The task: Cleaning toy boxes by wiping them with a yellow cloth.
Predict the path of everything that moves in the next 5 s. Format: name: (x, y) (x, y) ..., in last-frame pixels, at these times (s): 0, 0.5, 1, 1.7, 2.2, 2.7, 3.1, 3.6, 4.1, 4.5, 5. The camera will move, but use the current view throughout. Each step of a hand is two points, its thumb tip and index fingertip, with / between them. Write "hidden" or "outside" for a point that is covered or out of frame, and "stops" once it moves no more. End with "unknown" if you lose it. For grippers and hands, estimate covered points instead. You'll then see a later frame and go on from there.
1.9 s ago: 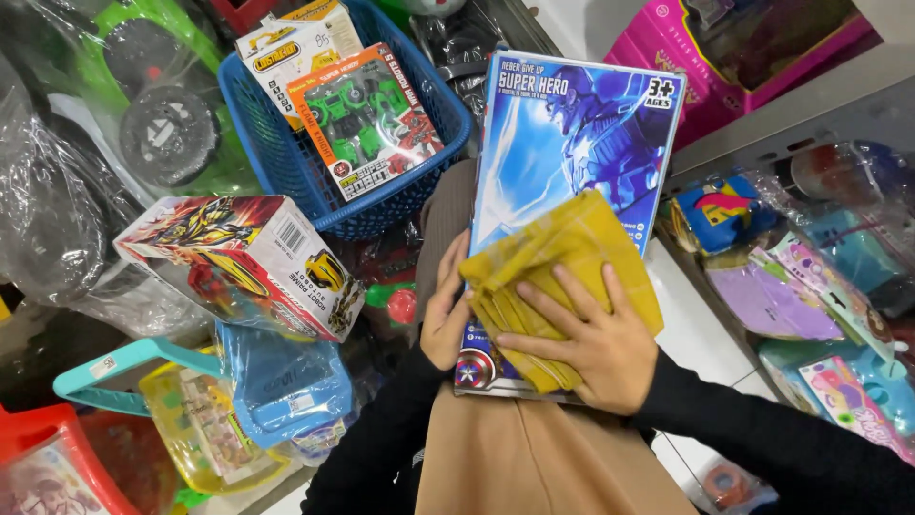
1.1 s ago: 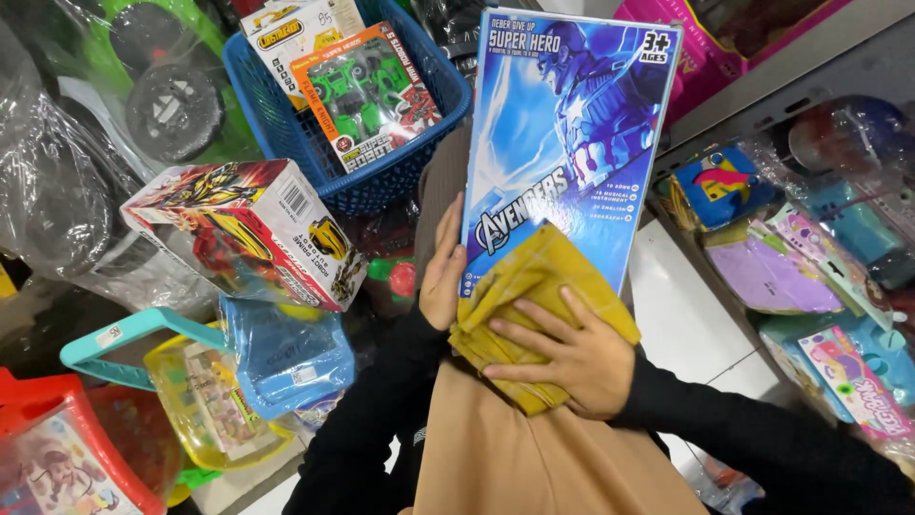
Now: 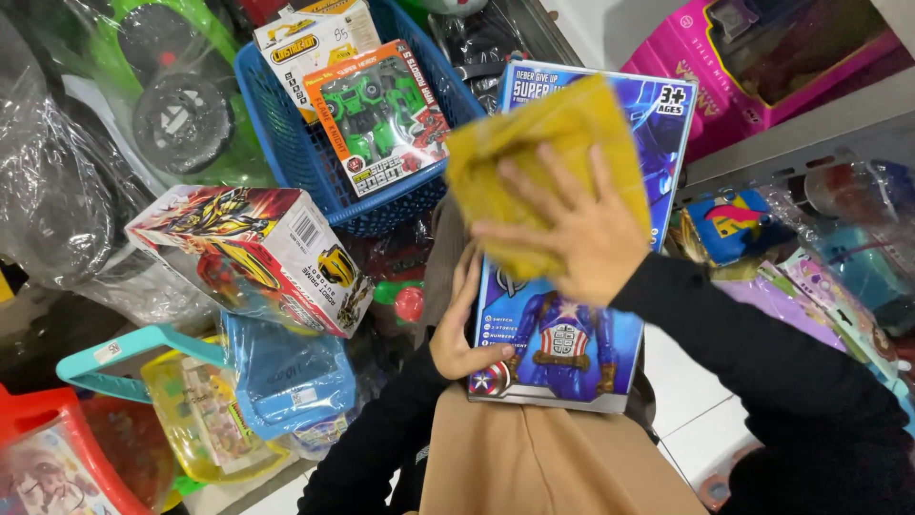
blue Captain America toy box: (576, 240) (562, 236) (569, 263) (677, 254) (609, 243) (565, 250) (563, 255) (566, 259) (563, 249) (559, 230) (565, 220)
yellow cloth: (546, 175) (686, 170) (669, 185) (822, 247) (763, 224) (668, 153) (609, 182) (546, 154) (650, 142) (637, 239) (550, 337)
left hand: (513, 348)/(482, 252) (504, 351)/(480, 241) (537, 374)/(515, 228) (579, 297)/(565, 212) (527, 310)/(487, 222) (516, 311)/(473, 229) (507, 307)/(479, 231) (504, 304)/(481, 233) (489, 292)/(475, 230) (483, 269)/(469, 211) (470, 254)/(464, 200)
right hand: (555, 263)/(482, 215) (606, 256)/(597, 198) (618, 262)/(653, 190) (750, 276)/(836, 209) (751, 260)/(776, 180) (585, 233)/(551, 176) (566, 252)/(541, 176) (541, 246)/(475, 196) (580, 245)/(548, 181) (591, 326)/(557, 270) (539, 406)/(493, 373)

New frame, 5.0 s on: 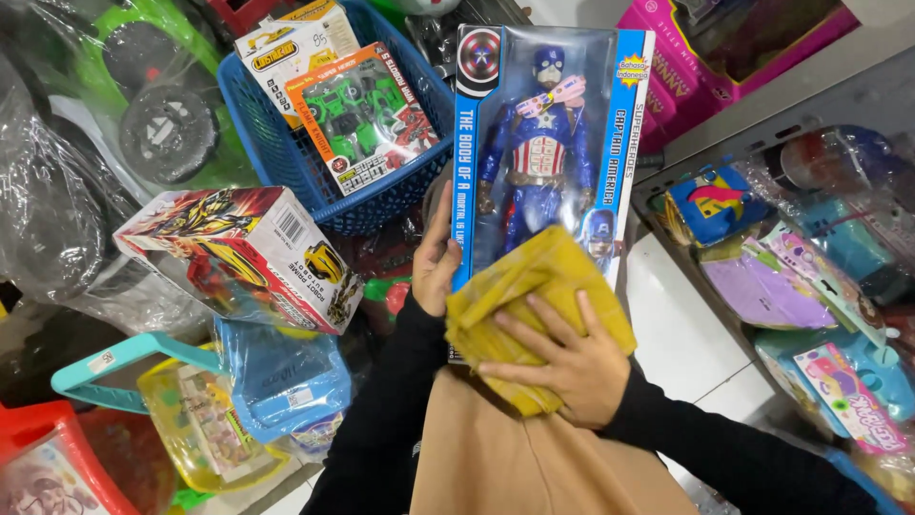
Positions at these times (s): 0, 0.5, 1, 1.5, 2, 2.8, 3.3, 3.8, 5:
blue Captain America toy box: (546, 200) (544, 209) (548, 214) (549, 219) (547, 219) (548, 218) (553, 220) (554, 224) (543, 219)
yellow cloth: (539, 315) (526, 257) (528, 155) (574, 201) (598, 279) (551, 250) (526, 274) (566, 119) (605, 137)
left hand: (456, 239)/(447, 189) (382, 260)/(462, 212) (491, 323)/(457, 222) (487, 304)/(462, 219) (471, 286)/(455, 223) (457, 272)/(459, 216) (471, 337)/(475, 231) (497, 327)/(467, 223) (483, 298)/(457, 222)
right hand: (533, 384)/(484, 352) (520, 349)/(457, 315) (534, 242)/(459, 207) (561, 269)/(510, 222) (594, 372)/(540, 337) (544, 349)/(479, 317) (547, 345)/(467, 314) (545, 236)/(494, 195) (576, 238)/(535, 185)

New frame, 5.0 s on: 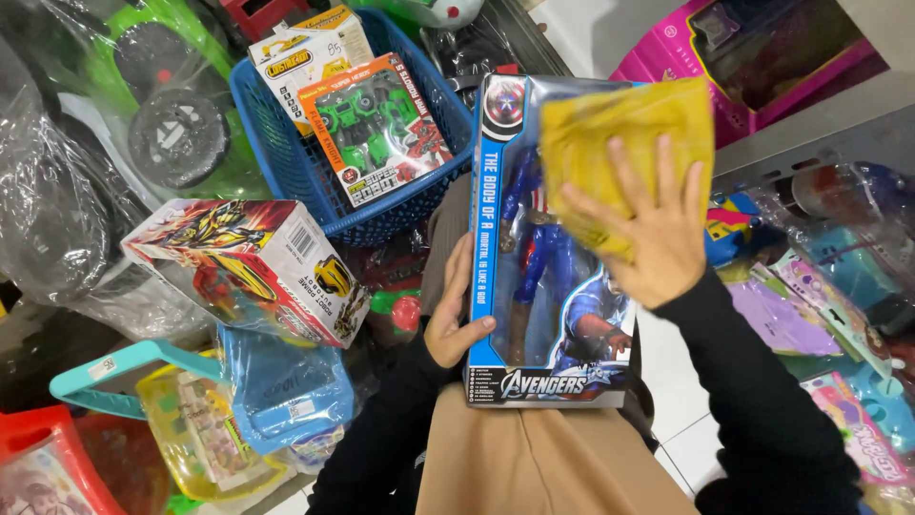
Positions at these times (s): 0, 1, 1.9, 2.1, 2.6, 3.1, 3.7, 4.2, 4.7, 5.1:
blue Captain America toy box: (558, 243) (559, 248) (562, 254) (561, 250) (562, 253) (563, 255) (556, 251) (561, 254) (560, 258) (562, 265)
yellow cloth: (626, 164) (572, 352) (614, 169) (554, 201) (520, 186) (596, 243) (571, 349) (594, 263) (575, 203) (584, 147)
left hand: (494, 321)/(469, 241) (468, 303)/(464, 245) (501, 347)/(469, 244) (499, 346)/(467, 246) (496, 343)/(471, 254) (494, 337)/(469, 249) (476, 314)/(454, 236) (479, 339)/(468, 243) (492, 351)/(477, 255) (488, 356)/(475, 262)
right hand: (591, 263)/(553, 210) (588, 409)/(530, 378) (570, 278)/(531, 220) (549, 284)/(491, 242) (531, 263)/(467, 224) (597, 323)/(542, 284) (580, 416)/(527, 379) (568, 359)/(504, 299) (558, 302)/(499, 252) (551, 233)/(503, 177)

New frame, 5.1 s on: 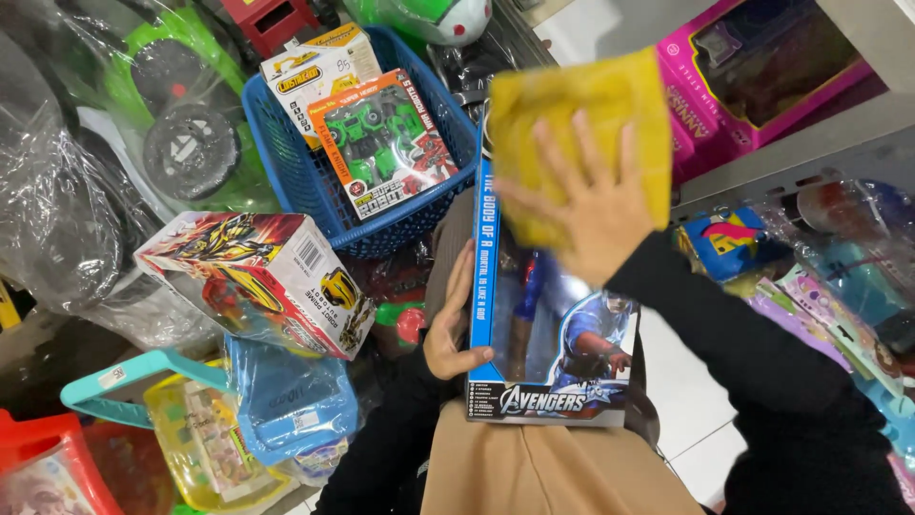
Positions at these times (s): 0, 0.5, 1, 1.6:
blue Captain America toy box: (560, 263) (554, 259) (543, 246) (484, 33)
yellow cloth: (579, 146) (678, 71) (782, 50) (750, 29)
left hand: (487, 354)/(475, 261) (478, 343)/(456, 247) (460, 322)/(436, 237) (420, 146)/(365, 58)
right hand: (548, 231)/(500, 176) (689, 92)/(687, 86) (732, 78)/(735, 38) (605, 39)/outside

